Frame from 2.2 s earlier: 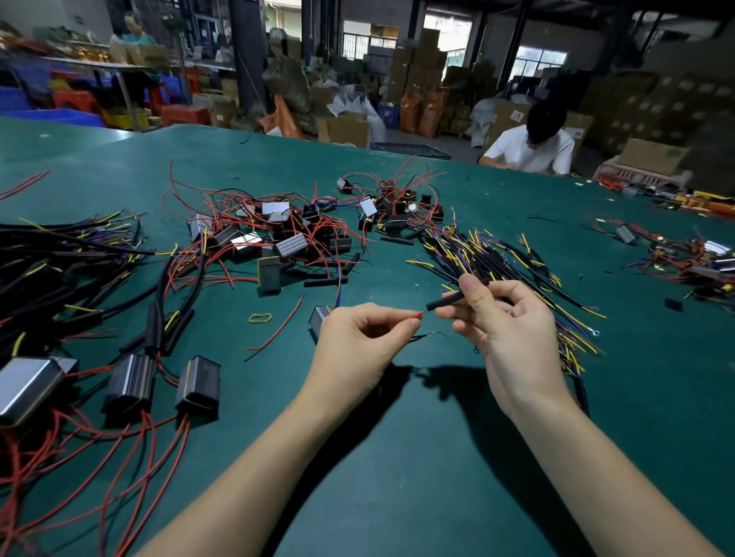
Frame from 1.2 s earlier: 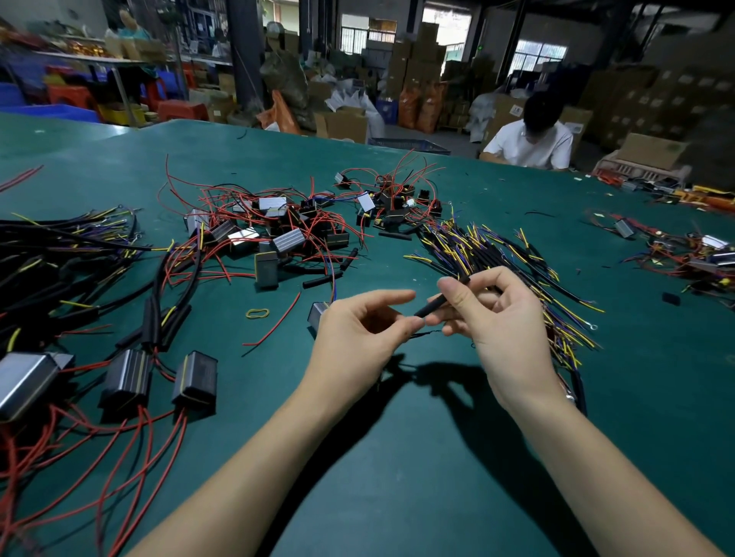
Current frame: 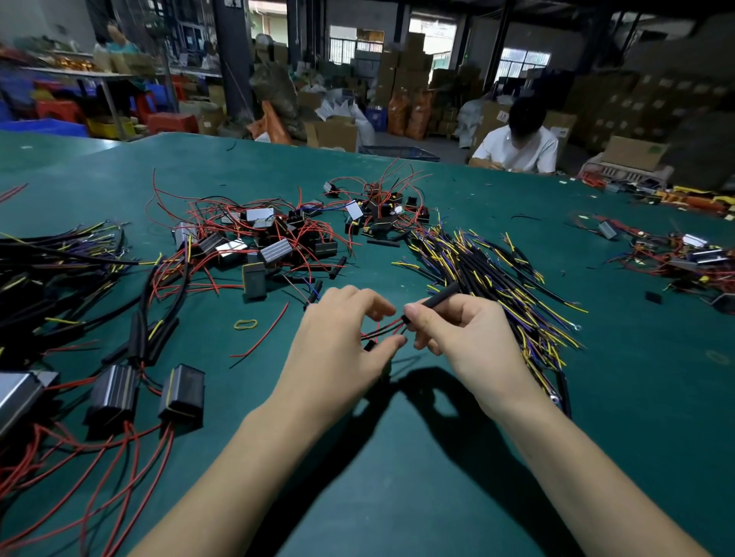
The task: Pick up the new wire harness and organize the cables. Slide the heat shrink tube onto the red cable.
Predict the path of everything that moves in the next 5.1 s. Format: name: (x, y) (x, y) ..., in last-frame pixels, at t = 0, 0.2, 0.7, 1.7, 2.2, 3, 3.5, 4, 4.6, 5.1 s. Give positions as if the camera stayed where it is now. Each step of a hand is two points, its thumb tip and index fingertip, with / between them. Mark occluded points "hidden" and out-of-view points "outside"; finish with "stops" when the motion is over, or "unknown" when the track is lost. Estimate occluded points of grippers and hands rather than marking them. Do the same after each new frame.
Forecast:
small black module with red, blue and black wires: (354, 335) (367, 337) (401, 347) (399, 352) (392, 370) (385, 359) (380, 356) (385, 357) (382, 369) (386, 346)
black heat shrink tube: (434, 301) (436, 298) (442, 298) (426, 307) (413, 311) (389, 318) (380, 319) (381, 334) (384, 341) (361, 321)
left hand: (404, 333)/(394, 312) (398, 320)/(390, 325) (389, 327)/(391, 329) (402, 326)/(398, 322) (414, 316)/(420, 314) (388, 291)/(395, 297) (375, 286)/(387, 292) (378, 283)/(385, 288) (392, 300)/(396, 304) (352, 276)/(355, 285)
right hand: (404, 305)/(407, 319) (405, 303)/(406, 316) (411, 299)/(414, 313) (399, 319)/(402, 332) (394, 339)/(388, 324) (377, 332)/(380, 333) (372, 324)/(375, 336) (376, 306)/(375, 311) (383, 313)/(385, 328) (458, 283)/(449, 287)

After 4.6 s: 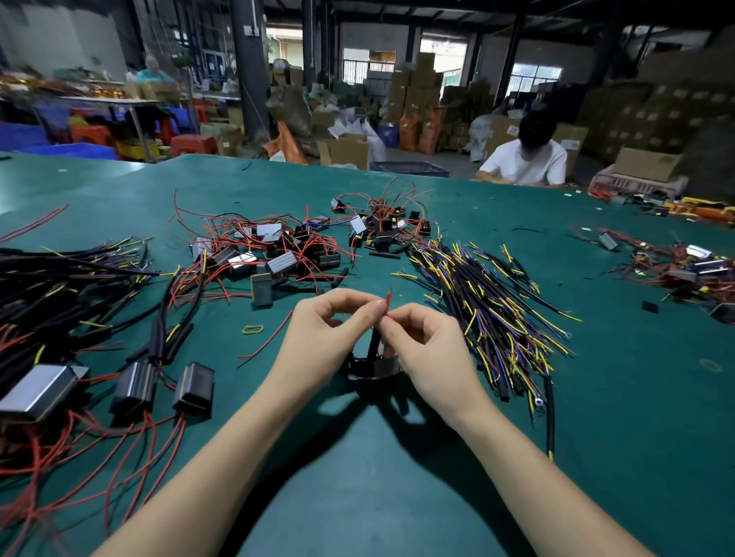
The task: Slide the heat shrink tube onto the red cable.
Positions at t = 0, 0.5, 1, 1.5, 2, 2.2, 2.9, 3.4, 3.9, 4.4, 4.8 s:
small black module with red, blue and black wires: (372, 368) (377, 348) (356, 373) (363, 371) (366, 372) (366, 371) (371, 364) (356, 345) (374, 363) (359, 362) (366, 372)
black heat shrink tube: (374, 342) (355, 324) hidden hidden hidden (352, 349) (363, 340) (338, 326) (366, 347) (354, 341) (359, 357)
black wire harness with yellow and blue leads: hidden hidden hidden hidden (475, 308) (467, 319) (449, 342) (411, 332) (447, 370) (451, 368) (456, 370)
left hand: (382, 305)/(385, 309) (346, 283)/(349, 292) (357, 289)/(355, 306) (359, 292)/(357, 306) (364, 293)/(360, 309) (363, 294)/(362, 306) (372, 294)/(370, 302) (335, 276)/(335, 281) (381, 299)/(377, 307) (372, 296)/(370, 300) (388, 309)/(391, 298)
right hand: (374, 317)/(375, 330) (445, 290)/(437, 294) (464, 305)/(453, 311) (448, 297)/(449, 303) (441, 262)/(433, 264) (426, 271)/(419, 271) (403, 308)/(394, 308) (426, 309)/(405, 322) (397, 314)/(392, 322) (404, 306)/(401, 317) (405, 296)/(402, 310)

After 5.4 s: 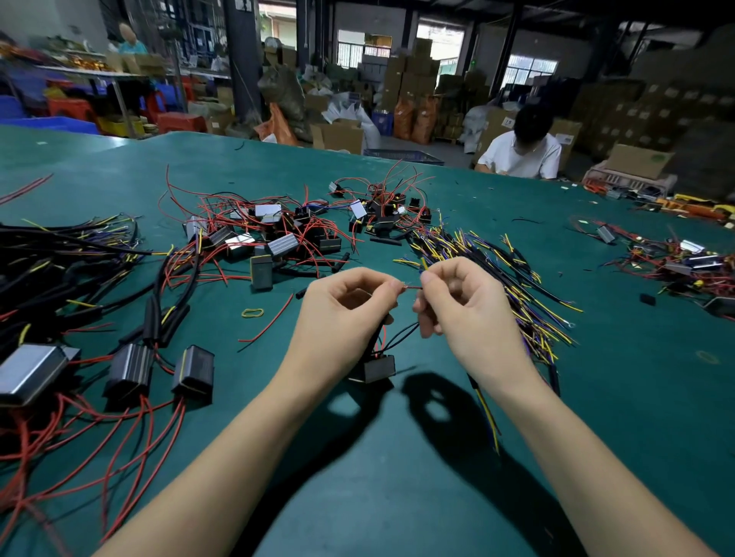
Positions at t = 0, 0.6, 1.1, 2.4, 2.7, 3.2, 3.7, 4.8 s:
black wire harness with yellow and blue leads: (466, 366) (466, 361) (469, 369) (467, 335) (463, 334) (474, 342) (478, 351) (465, 339)
left hand: (399, 282)/(404, 295) (395, 282)/(399, 293) (395, 283)/(398, 290) (395, 296)/(402, 311) (392, 296)/(402, 312) (402, 305)/(414, 304) (402, 295)/(410, 311) (397, 290)/(401, 310)
right hand: (421, 273)/(423, 284) (409, 288)/(398, 272) (418, 290)/(413, 290) (410, 299)/(398, 297) (407, 300)/(400, 299) (409, 301)/(412, 282) (405, 308)/(412, 278) (411, 303)/(409, 301)

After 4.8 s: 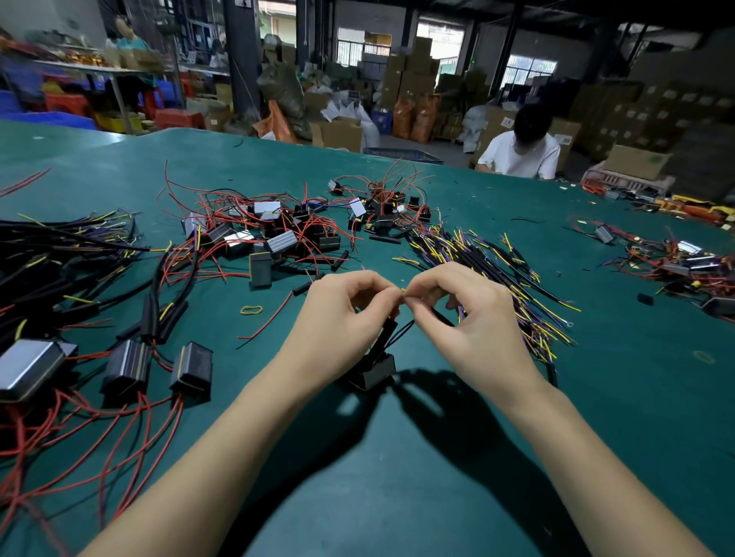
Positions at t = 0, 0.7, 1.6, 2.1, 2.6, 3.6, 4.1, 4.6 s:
small black module with red, blue and black wires: (374, 372) (372, 372) (376, 375) (365, 383) (369, 379) (371, 374) (368, 382) (371, 387)
black heat shrink tube: (382, 340) hidden hidden hidden (367, 345) hidden hidden hidden
black wire harness with yellow and blue leads: (465, 336) hidden hidden hidden (461, 366) (461, 366) (480, 369) (486, 382)
left hand: (398, 287)/(402, 307) (403, 307)/(404, 305) (395, 302)/(386, 304) (402, 305)/(401, 322) (402, 295)/(406, 304) (403, 297)/(409, 301) (405, 302)/(410, 311) (408, 308)/(402, 304)
right hand: (412, 301)/(410, 299) (411, 298)/(410, 303) (409, 300)/(409, 306) (422, 293)/(420, 300) (414, 299)/(408, 293) (428, 294)/(410, 292) (420, 301)/(416, 305) (415, 305)/(413, 312)

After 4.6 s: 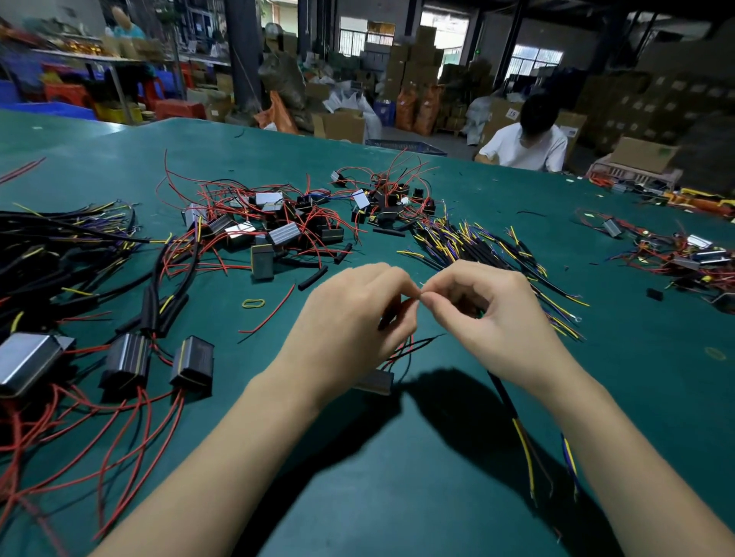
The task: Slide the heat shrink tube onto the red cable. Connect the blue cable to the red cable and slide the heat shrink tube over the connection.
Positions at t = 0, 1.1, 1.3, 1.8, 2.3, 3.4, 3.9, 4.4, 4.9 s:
small black module with red, blue and black wires: (376, 381) (377, 388) (366, 387) (362, 378) hidden (356, 382) stops
black wire harness with yellow and blue leads: (494, 378) (505, 386) (496, 375) (482, 373) (463, 378) (472, 356) (481, 360) (477, 375) (474, 375)
left hand: (414, 301)/(408, 297) (412, 300)/(400, 309) (409, 297)/(411, 313) (405, 292)/(410, 301) (413, 298)/(413, 308) (420, 290)/(412, 300) (410, 272)/(412, 290) (401, 279)/(410, 299) (392, 276)/(410, 287)
right hand: (421, 298)/(419, 305) (424, 300)/(424, 310) (427, 295)/(429, 304) (412, 302)/(405, 295) (419, 303)/(423, 312) (417, 298)/(413, 303) (414, 282)/(410, 288) (421, 268)/(421, 279) (411, 276)/(409, 291)

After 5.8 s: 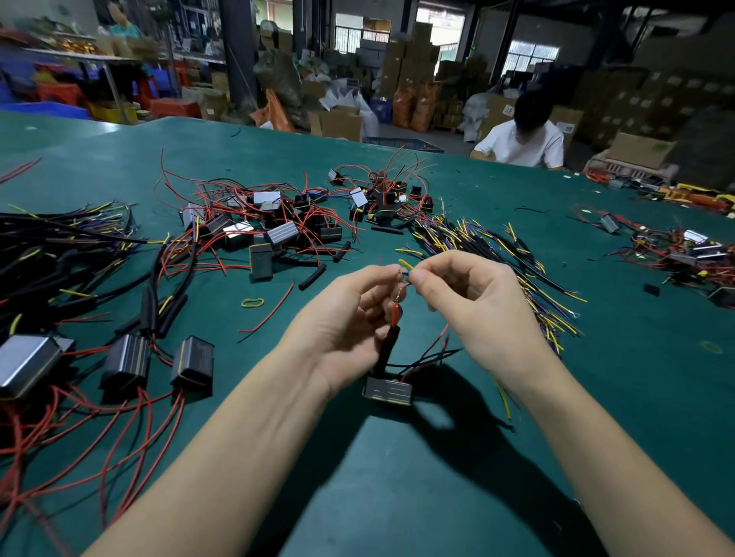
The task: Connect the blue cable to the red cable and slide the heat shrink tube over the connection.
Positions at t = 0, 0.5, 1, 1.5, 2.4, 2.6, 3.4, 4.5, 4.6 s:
small black module with red, blue and black wires: (388, 392) (387, 389) (359, 379) (342, 350) (351, 346) (350, 346) (349, 351) stops
black heat shrink tube: (387, 349) (400, 357) (387, 351) (365, 326) (369, 320) (368, 318) (368, 323) (370, 330) (370, 331)
black wire harness with yellow and blue leads: (478, 350) (493, 342) (501, 338) (458, 332) stops
black heat shrink tube: (312, 278) (312, 278) (312, 278) (312, 278) (371, 173) (393, 240) (380, 256) (397, 253) (395, 254)
left hand: (407, 271)/(410, 276) (423, 341)/(452, 344) (402, 333)/(392, 341) (351, 291)/(351, 293) (341, 282)/(352, 259) (348, 275)/(364, 263) (355, 284)/(359, 282) (355, 289)/(360, 291) (356, 290)/(361, 292)
right hand: (407, 272)/(408, 284) (422, 286)/(425, 296) (429, 297)/(432, 307) (399, 263)/(408, 283) (382, 172)/(380, 173) (399, 240)/(399, 229) (387, 254)/(389, 252) (402, 252)/(399, 251) (400, 252)/(397, 251)

